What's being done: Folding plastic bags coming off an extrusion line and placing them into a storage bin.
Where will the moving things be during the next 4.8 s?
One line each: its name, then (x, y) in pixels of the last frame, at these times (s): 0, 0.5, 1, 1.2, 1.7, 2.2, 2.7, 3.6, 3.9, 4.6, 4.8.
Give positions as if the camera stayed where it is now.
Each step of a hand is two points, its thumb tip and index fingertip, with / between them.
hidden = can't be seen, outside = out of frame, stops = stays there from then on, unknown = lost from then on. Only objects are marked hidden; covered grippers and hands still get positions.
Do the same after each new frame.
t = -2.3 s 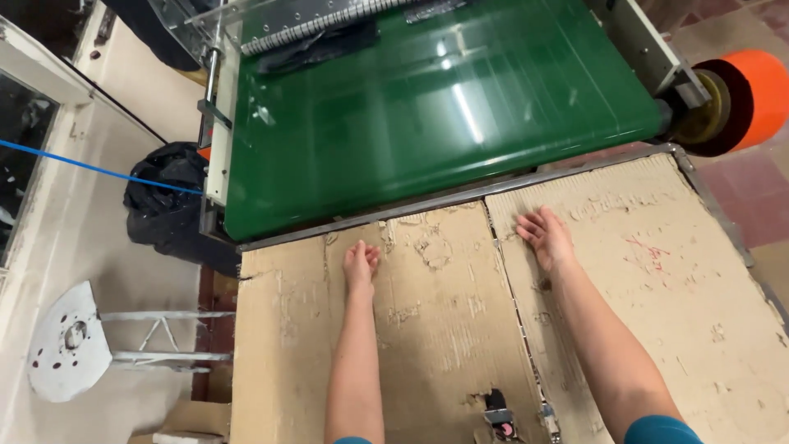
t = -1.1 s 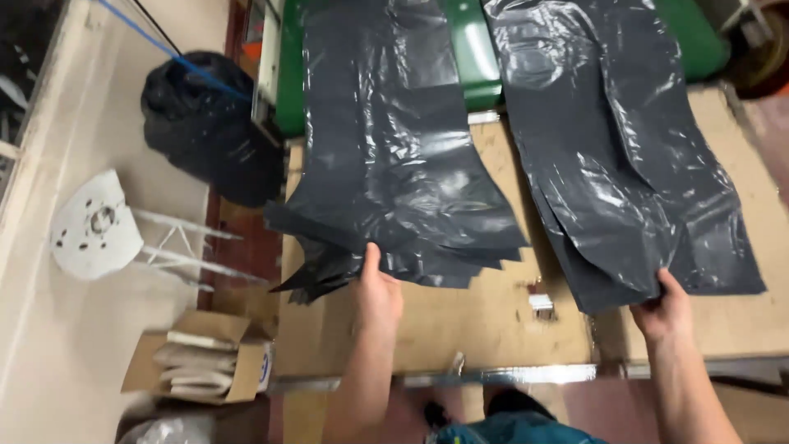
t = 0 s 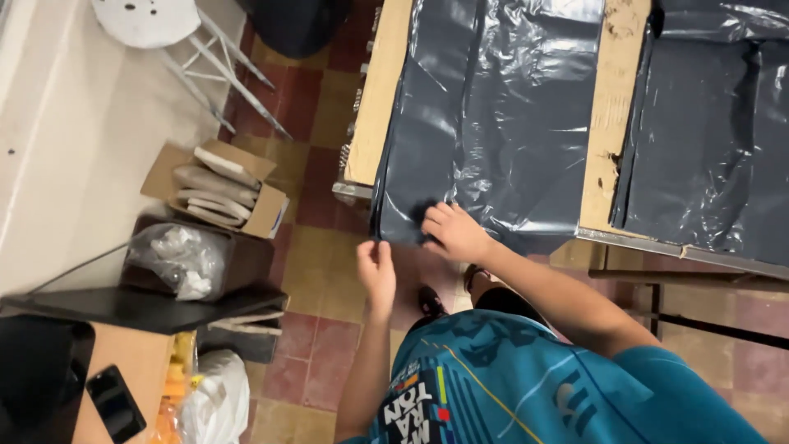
stack of dark gray plastic bags: (491, 117) (493, 115) (577, 73) (568, 43) (509, 28) (506, 25) (509, 56) (501, 73) (495, 106) (470, 119) (495, 104)
left hand: (387, 241)/(379, 241) (398, 204)/(393, 215) (433, 180)/(453, 182) (365, 34)/(416, 26) outside (502, 13)/(511, 13) (414, 13)/(421, 33) (449, 143)/(440, 105) (482, 168)/(468, 170) (435, 95)/(427, 94) (533, 126)/(546, 102)
right hand: (427, 240)/(433, 227) (546, 194)/(576, 192) (704, 196)/(715, 156) (710, 73)/(691, 66) outside outside (594, 58)/(588, 70) (526, 82)/(544, 47) (479, 192)/(471, 155) (625, 152)/(614, 152) (778, 180)/outside

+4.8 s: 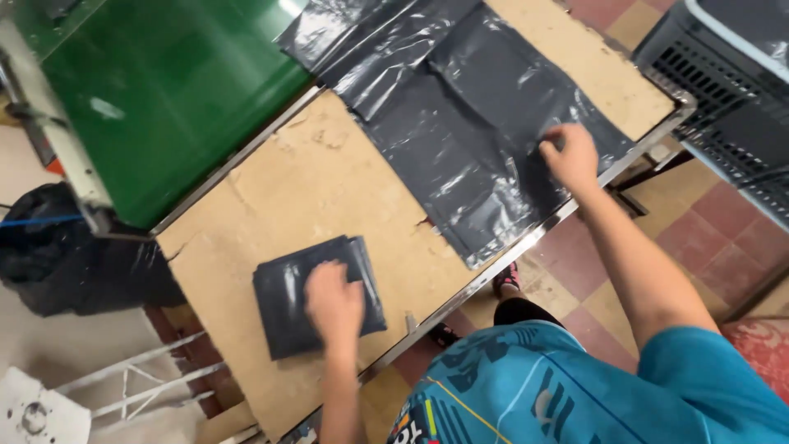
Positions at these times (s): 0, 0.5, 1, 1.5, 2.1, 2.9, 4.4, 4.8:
stack of dark gray plastic bags: (450, 111) (461, 101) (442, 62) (535, 133) (462, 137) (461, 122) (482, 173) (482, 168)
left hand: (350, 289)/(339, 272) (438, 234)/(453, 210) (469, 221)/(457, 186) (505, 279)/(505, 278) (321, 144)/(346, 140) (474, 108)/(459, 97) (437, 189)/(404, 172) (475, 249)/(445, 217)
right hand: (537, 148)/(546, 137) (556, 121)/(571, 111) (532, 53)/(537, 42) (715, 133)/(696, 121) (513, 44)/(509, 39) (458, 46)/(468, 31) (500, 124)/(499, 91) (488, 192)/(479, 161)

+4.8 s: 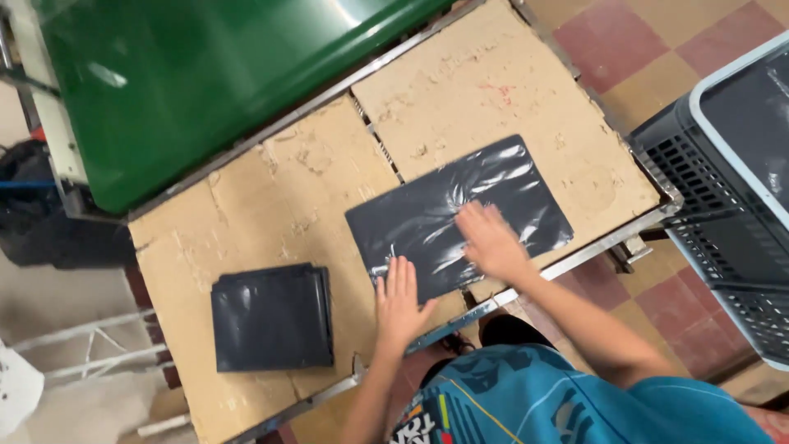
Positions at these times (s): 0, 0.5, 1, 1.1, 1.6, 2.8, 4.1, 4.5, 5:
stack of dark gray plastic bags: (456, 224) (468, 246) (485, 214) (486, 214) (433, 262) (256, 315) outside outside outside
left hand: (435, 302)/(412, 264) (464, 269)/(463, 280) (431, 211)/(416, 223) (434, 208)/(414, 213) (384, 298)/(370, 312) (241, 304)/(211, 298) (635, 216)/(638, 204) (667, 207)/(669, 197) (659, 209)/(662, 204)
right hand: (460, 247)/(457, 215) (478, 311)/(468, 302) (519, 232)/(514, 241) (522, 233)/(517, 242) (455, 246)/(456, 225) (282, 371)/(264, 338) outside outside outside

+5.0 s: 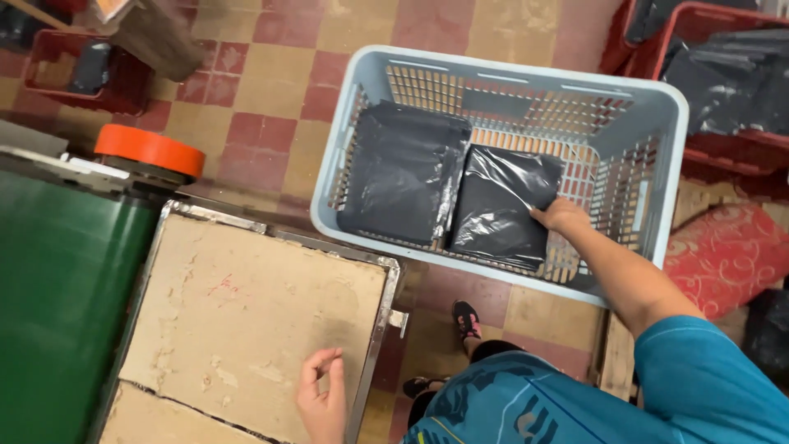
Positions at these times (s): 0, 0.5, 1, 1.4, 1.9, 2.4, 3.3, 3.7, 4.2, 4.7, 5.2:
stack of dark gray plastic bags: (505, 205) (474, 248) hidden hidden hidden hidden hidden hidden hidden hidden hidden
stack of dark gray plastic bags: hidden hidden outside outside outside outside outside outside (250, 379) stops
left hand: (335, 362)/(336, 353) outside outside outside outside outside outside outside outside outside outside
right hand: (526, 209)/(553, 208) (403, 264)/(419, 270) outside/(245, 416) outside/(244, 420) (228, 437)/(235, 409) (149, 369)/(160, 361) (101, 337)/(121, 340) (218, 382)/(217, 374) outside outside outside

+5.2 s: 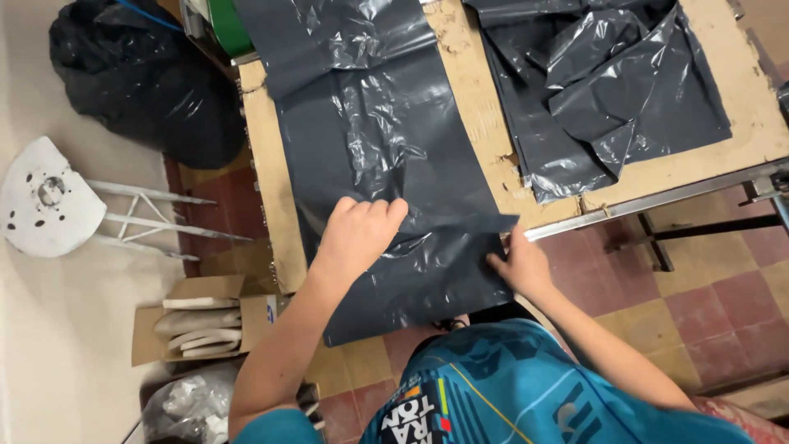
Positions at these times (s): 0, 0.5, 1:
stack of dark gray plastic bags: (382, 166) (386, 166) (400, 180)
left hand: (385, 206)/(387, 213) (365, 190)/(365, 177) (357, 200)/(343, 198)
right hand: (487, 256)/(503, 222) (441, 199)/(452, 176) (452, 175)/(440, 160)

